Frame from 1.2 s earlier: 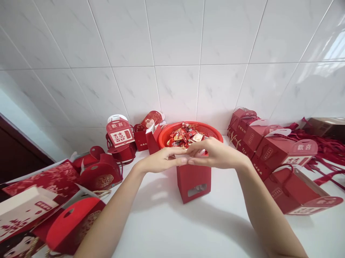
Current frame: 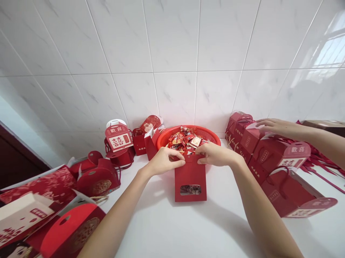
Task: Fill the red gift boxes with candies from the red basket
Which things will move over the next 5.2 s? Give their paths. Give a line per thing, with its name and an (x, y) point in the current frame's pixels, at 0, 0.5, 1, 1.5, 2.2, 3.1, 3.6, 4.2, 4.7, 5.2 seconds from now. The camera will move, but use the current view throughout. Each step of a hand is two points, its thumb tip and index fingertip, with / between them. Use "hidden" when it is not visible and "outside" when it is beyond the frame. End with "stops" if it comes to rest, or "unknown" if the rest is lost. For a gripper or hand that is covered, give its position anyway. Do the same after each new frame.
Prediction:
red gift box with oval window: (190, 179) (188, 182) (192, 130) (315, 128) (245, 166) (251, 164) stops
red gift box with oval window: (151, 143) (151, 143) (151, 143) (151, 143) (151, 143) (151, 146) (139, 149) (194, 187) stops
bunch of red candy packets with yellow print: hidden hidden hidden hidden hidden hidden hidden (185, 138) (187, 128) (190, 132)
left hand: (185, 163)/(185, 164) (176, 143)/(180, 148) (179, 154)/(179, 162) (176, 152)/(178, 160) (176, 153)/(177, 161) (146, 134)/(144, 129) (119, 130)/(122, 125) (185, 155)/(191, 150) (186, 133)/(185, 139) (186, 132)/(186, 136)
right hand: (199, 160)/(207, 159) (196, 167)/(208, 161) (219, 123)/(217, 126) (339, 122)/(337, 131) (253, 156)/(252, 161) (205, 153)/(202, 151) (190, 151)/(192, 149) (191, 136)/(196, 139) (197, 130)/(199, 134) (194, 132)/(195, 134)

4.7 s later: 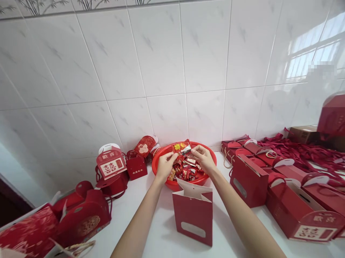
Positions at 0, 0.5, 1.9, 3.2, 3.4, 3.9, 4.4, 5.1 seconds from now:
bunch of red candy packets with yellow print: (182, 148) (185, 152) (199, 152) (198, 153) (198, 152) (192, 156) (198, 153) (214, 145)
red candy packet with white print: hidden hidden hidden hidden hidden (177, 160) (174, 154) (184, 171)
left hand: (180, 153)/(180, 159) (181, 152)/(182, 156) (184, 173)/(185, 172) (187, 179)/(186, 176) (185, 159)/(183, 164) (179, 163)/(181, 152) (180, 155)/(176, 149) (182, 180)/(189, 176)
right hand: (191, 150)/(194, 153) (188, 152)/(190, 153) (196, 151)/(199, 150) (196, 152)/(199, 152) (195, 152)/(198, 152) (189, 157)/(191, 156) unknown

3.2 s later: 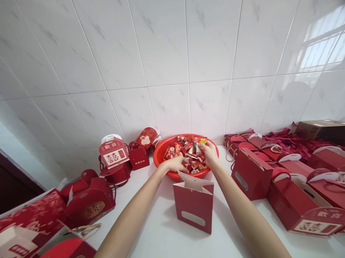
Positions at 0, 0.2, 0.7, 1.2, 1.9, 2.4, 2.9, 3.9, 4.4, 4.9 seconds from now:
red gift box with oval window: (194, 204) (194, 204) (194, 204) (194, 204) (194, 204) (194, 204) (188, 191) (188, 195) stops
bunch of red candy packets with yellow print: (200, 145) (199, 144) (194, 147) (199, 145) (218, 136) (221, 141) (205, 152) (186, 165) (187, 176) hidden
red candy packet with white print: hidden hidden (178, 151) (175, 145) (185, 163) (196, 182) (185, 207) hidden hidden hidden
left hand: (188, 170)/(187, 167) (186, 151)/(185, 156) (180, 154)/(182, 144) (181, 146)/(178, 140) (182, 170)/(190, 167) (191, 180)/(196, 182) (179, 168)/(187, 170) (179, 174)/(183, 181) (176, 175)/(190, 169) (181, 173)/(190, 167)
right hand: (198, 144)/(201, 144) (196, 144)/(200, 144) (190, 148)/(193, 148) unknown

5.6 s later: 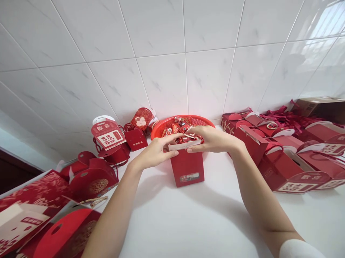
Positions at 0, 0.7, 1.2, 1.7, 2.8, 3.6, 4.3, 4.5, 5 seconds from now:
red gift box with oval window: (188, 166) (188, 168) (186, 168) (233, 139) (220, 127) stops
red double-happiness gift box with cord handles: (108, 135) (108, 135) (108, 135) (108, 135) (108, 135) (127, 148) (149, 165) (159, 166) (179, 177)
left hand: (180, 152)/(184, 138) (181, 158)/(178, 158) (182, 149)/(180, 148) (180, 142)/(178, 146) (179, 145)/(180, 148) unknown
right hand: (187, 150)/(189, 142) (196, 150)/(204, 150) (192, 153)/(201, 151) (241, 123)/(244, 128) (203, 125)/(202, 126) (179, 148)/(178, 147) (181, 129)/(180, 131) (176, 139)/(177, 135) (183, 168)/(182, 172)

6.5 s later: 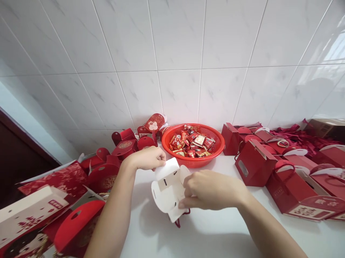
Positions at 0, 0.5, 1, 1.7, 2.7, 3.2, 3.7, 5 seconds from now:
red double-happiness gift box with cord handles: (172, 191) (189, 188) (191, 186) stops
red and white candy packet: hidden hidden hidden hidden (197, 137) (202, 136) (204, 135) (192, 162)
small red and gold candy packets: hidden hidden hidden hidden hidden hidden (190, 151) (193, 185)
left hand: (162, 166)/(160, 168) (169, 176)/(167, 177) (186, 145)/(188, 143) (186, 158)/(191, 150) (191, 144)/(191, 142) (194, 137)/(195, 136) (190, 150)/(195, 146) (181, 148)/(186, 149)
right hand: (182, 206)/(195, 207) (205, 196)/(199, 181) (200, 141)/(198, 138) (197, 160)/(190, 146) (199, 137)/(200, 134) (201, 132)/(204, 132) (202, 130)/(205, 131) (192, 154)/(193, 158)

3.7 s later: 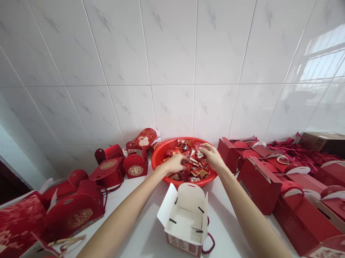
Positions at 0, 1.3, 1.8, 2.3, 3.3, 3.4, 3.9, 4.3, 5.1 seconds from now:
red double-happiness gift box with cord handles: (186, 221) (186, 221) (186, 221) (186, 221) (187, 226) (186, 226) (186, 226) (186, 228) (187, 221)
red and white candy packet: (200, 152) (187, 190) (197, 234) (197, 234) hidden hidden hidden hidden hidden
small red and gold candy packets: (185, 171) (188, 224) (188, 224) (188, 224) hidden hidden hidden hidden hidden
left hand: (185, 169)/(190, 164) (175, 168)/(180, 170) (187, 174)/(185, 171) unknown
right hand: (198, 148)/(201, 148) (186, 182)/(187, 187) (200, 170)/(198, 173) (203, 178)/(199, 179) (196, 207)/(195, 183) (197, 210)/(195, 188) (201, 213)/(207, 207) (213, 244)/(212, 239) (185, 202)/(194, 202)

